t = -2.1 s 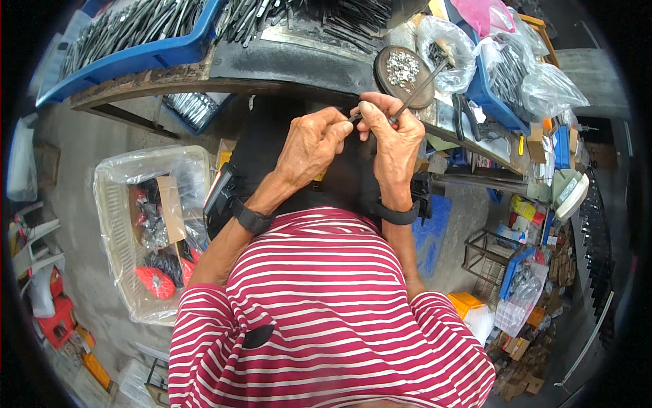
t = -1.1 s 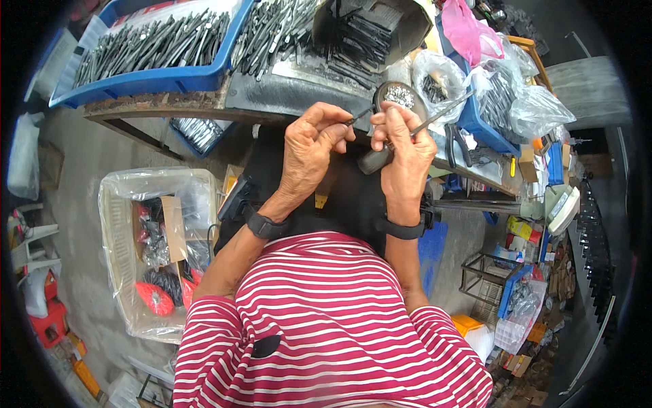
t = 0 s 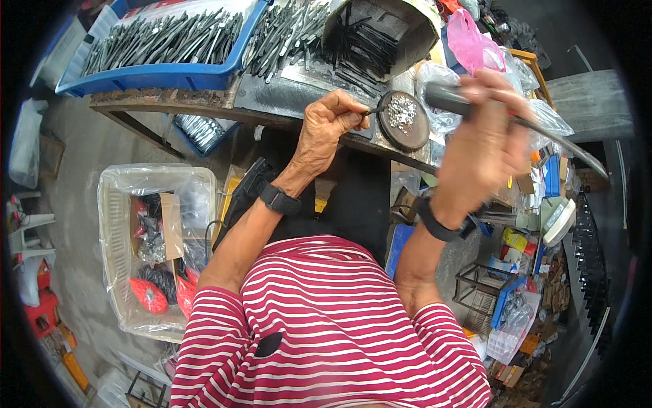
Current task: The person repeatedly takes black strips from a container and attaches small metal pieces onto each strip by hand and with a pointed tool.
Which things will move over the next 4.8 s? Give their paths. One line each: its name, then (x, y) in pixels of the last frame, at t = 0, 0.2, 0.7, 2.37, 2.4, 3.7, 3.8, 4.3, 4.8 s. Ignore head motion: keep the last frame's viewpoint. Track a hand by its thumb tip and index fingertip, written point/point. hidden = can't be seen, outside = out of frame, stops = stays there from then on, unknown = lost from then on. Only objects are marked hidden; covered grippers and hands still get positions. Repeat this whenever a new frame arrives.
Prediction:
pointed tool with dark handle: (499, 114) (472, 106) (443, 120) (399, 151) (399, 152) (397, 170) (396, 170) (402, 169) (403, 160)
thin black strip: (365, 113) (363, 113) (363, 105) (354, 141) (355, 142) (364, 147) stops
left hand: (362, 115)/(363, 111) (360, 115)/(361, 111) (361, 111)/(362, 104) (350, 143)/(352, 139) (350, 143)/(352, 139) (359, 150)/(362, 144) unknown
right hand: (496, 99)/(496, 86) (454, 91)/(458, 84) (431, 107)/(428, 102) (391, 143)/(398, 131) (390, 143)/(397, 132) (369, 152)/(375, 146) (368, 152)/(374, 146) (370, 152)/(382, 143) (372, 148)/(387, 136)

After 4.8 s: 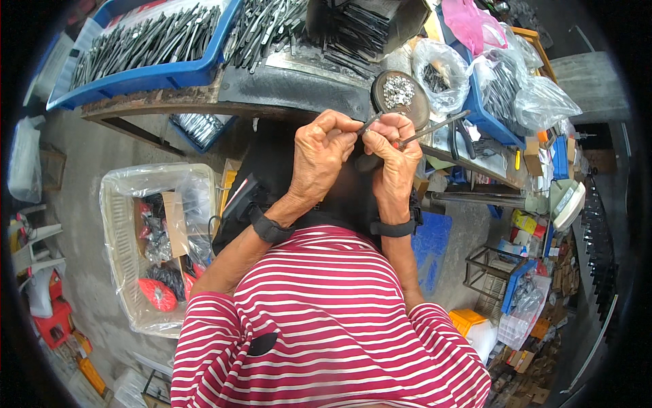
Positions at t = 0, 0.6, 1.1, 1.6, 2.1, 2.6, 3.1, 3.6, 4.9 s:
pointed tool with dark handle: (402, 143) (398, 142) (388, 147) (385, 144) (377, 144) (389, 138) (391, 144) (396, 147) (407, 133)
thin black strip: (362, 130) (364, 126) (359, 124) (356, 125) (359, 135) (315, 73) hidden hidden hidden
left hand: (358, 136)/(361, 129) (360, 129)/(363, 124) (353, 130)/(358, 124) (353, 127)/(356, 122) (361, 135)/(362, 131) (319, 79)/(324, 66) (274, 15)/outside (314, 41)/(327, 32) (330, 63)/(341, 58)
right hand: (368, 132)/(384, 118) (375, 120)/(381, 109) (370, 124)/(371, 113) (360, 127)/(362, 127) (366, 126)/(367, 135) (373, 125)/(363, 133) (374, 133)/(367, 142) (380, 135)/(371, 142) (398, 129)/(406, 116)

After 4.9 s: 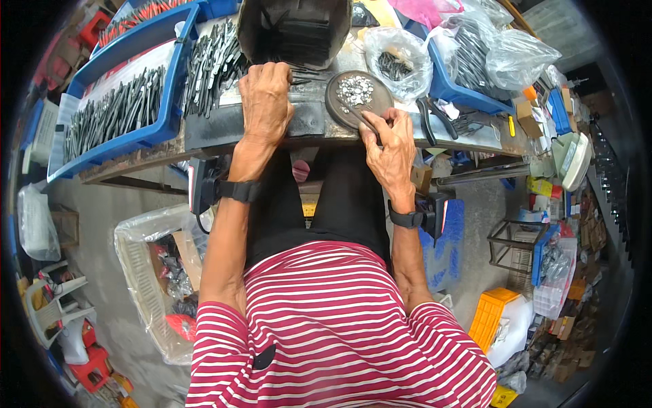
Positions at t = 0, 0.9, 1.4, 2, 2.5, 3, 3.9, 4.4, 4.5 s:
pointed tool with dark handle: (376, 132) (379, 127) (382, 122) (396, 119) (371, 131) (364, 137) (360, 140) stops
thin black strip: hidden (310, 146) (323, 142) (320, 138) (324, 142) (320, 144) (318, 143) (323, 146) (323, 146)
left hand: (279, 85)/(288, 77) (299, 149)/(305, 147) (317, 148)/(325, 138) (320, 139)/(324, 130) (324, 147)/(327, 136) (323, 149)/(324, 138) (318, 152)/(320, 139) (323, 155)/(324, 143) (324, 156)/(326, 145)
right hand: (366, 129)/(371, 114) (364, 128)/(370, 122) (369, 122)/(374, 122) (372, 108)/(371, 109) (340, 123)/(341, 125) (335, 130)/(334, 122) (334, 132)/(333, 123) stops

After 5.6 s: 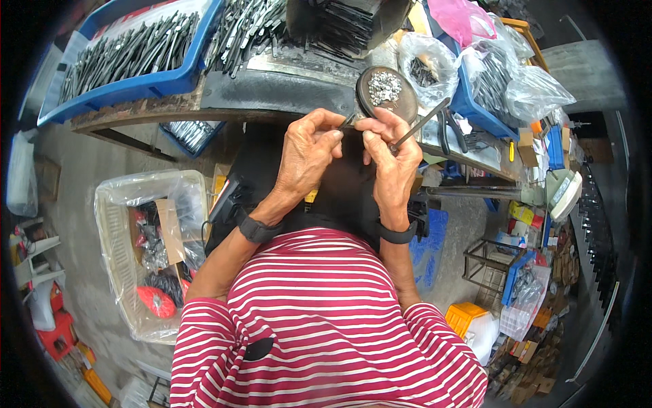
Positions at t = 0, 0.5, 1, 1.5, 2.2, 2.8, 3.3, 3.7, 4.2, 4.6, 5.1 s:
pointed tool with dark handle: (395, 146) (398, 125) (389, 124) (401, 124) (381, 143) (391, 141) (386, 131) (374, 138) (410, 130) (441, 98) (421, 77)
left hand: (339, 136)/(346, 128) (339, 132)/(342, 121) (335, 135)/(345, 123) (337, 132)/(345, 124) (336, 133)/(341, 124) (338, 134)/(343, 127) (342, 128)/(346, 119) (340, 122)/(343, 114) (334, 122)/(336, 113) (336, 129)/(339, 117) (333, 128)/(338, 120)
right hand: (371, 133)/(378, 111) (380, 117)/(389, 103) (375, 120)/(382, 109) (384, 116)/(386, 114) (349, 129)/(357, 119) (353, 130)/(367, 113) (354, 120)/(365, 101) (351, 115)/(361, 103) (392, 110)/(391, 104) (427, 91)/(425, 88) (413, 82)/(415, 80)

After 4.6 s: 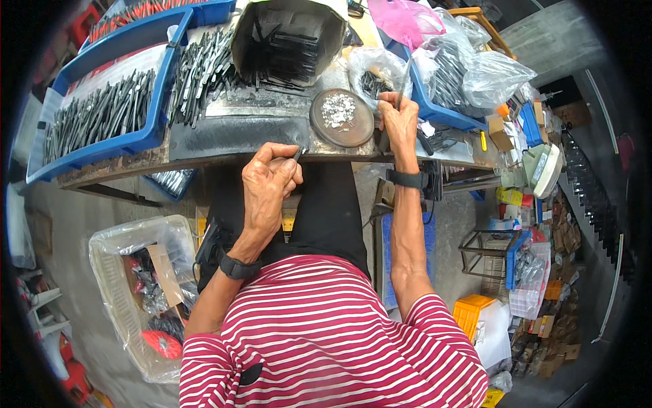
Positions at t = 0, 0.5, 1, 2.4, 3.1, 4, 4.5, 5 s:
pointed tool with dark handle: (398, 105) (376, 88) (401, 94) (347, 145) hidden (341, 160) (350, 154) (347, 148)
thin black strip: (295, 157) (294, 157) (300, 159) (305, 160) (304, 160) (306, 167) (307, 158) (302, 149)
small dark metal clip: hidden hidden (383, 86) (315, 148) hidden (311, 161) (316, 151) (310, 138)
left hand: (294, 160)/(296, 148) (291, 160)/(295, 150) (294, 160)/(301, 152) (305, 166)/(304, 160) (302, 166)/(304, 161) (303, 170)/(304, 167) (301, 164)/(308, 157) (298, 148)/(307, 146)
right hand: (383, 101)/(381, 98) (369, 95)/(371, 93) (385, 89)/(388, 86) (322, 131)/(323, 133) unknown

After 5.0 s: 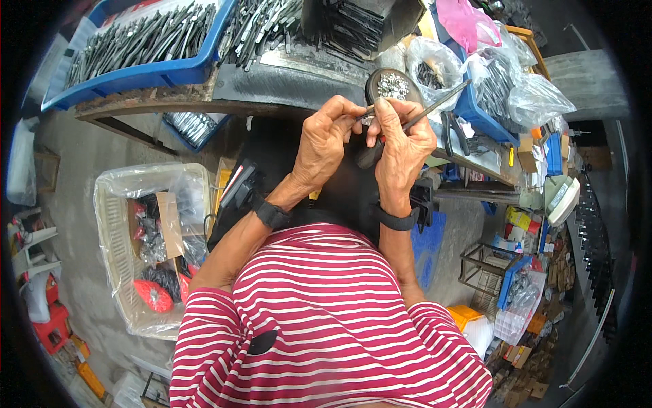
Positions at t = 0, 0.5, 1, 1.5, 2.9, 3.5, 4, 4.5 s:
pointed tool with dark handle: (404, 128) (434, 110) (466, 66) (475, 72) (488, 82) (435, 107) (399, 123) (392, 119)
thin black strip: (359, 117) (359, 93) (362, 90) (362, 92) (364, 92) (367, 87) (372, 113) (369, 122)
small dark metal clip: (370, 109) (372, 85) (377, 83) (377, 86) (378, 85) (376, 76) (383, 101) hidden
left hand: (354, 116)/(363, 116) (356, 94)/(359, 92) (356, 91)/(359, 90) (359, 94)/(362, 92) (358, 94)/(362, 91) (362, 91)/(366, 85) (369, 120)/(373, 110) (369, 125)/(376, 116)
right hand: (385, 101)/(384, 105) (437, 84)/(428, 73) (462, 52)/(466, 38) (463, 58)/(467, 49) (485, 68)/(479, 59) (421, 97)/(418, 92) (377, 117)/(379, 114) (380, 112)/(378, 126)

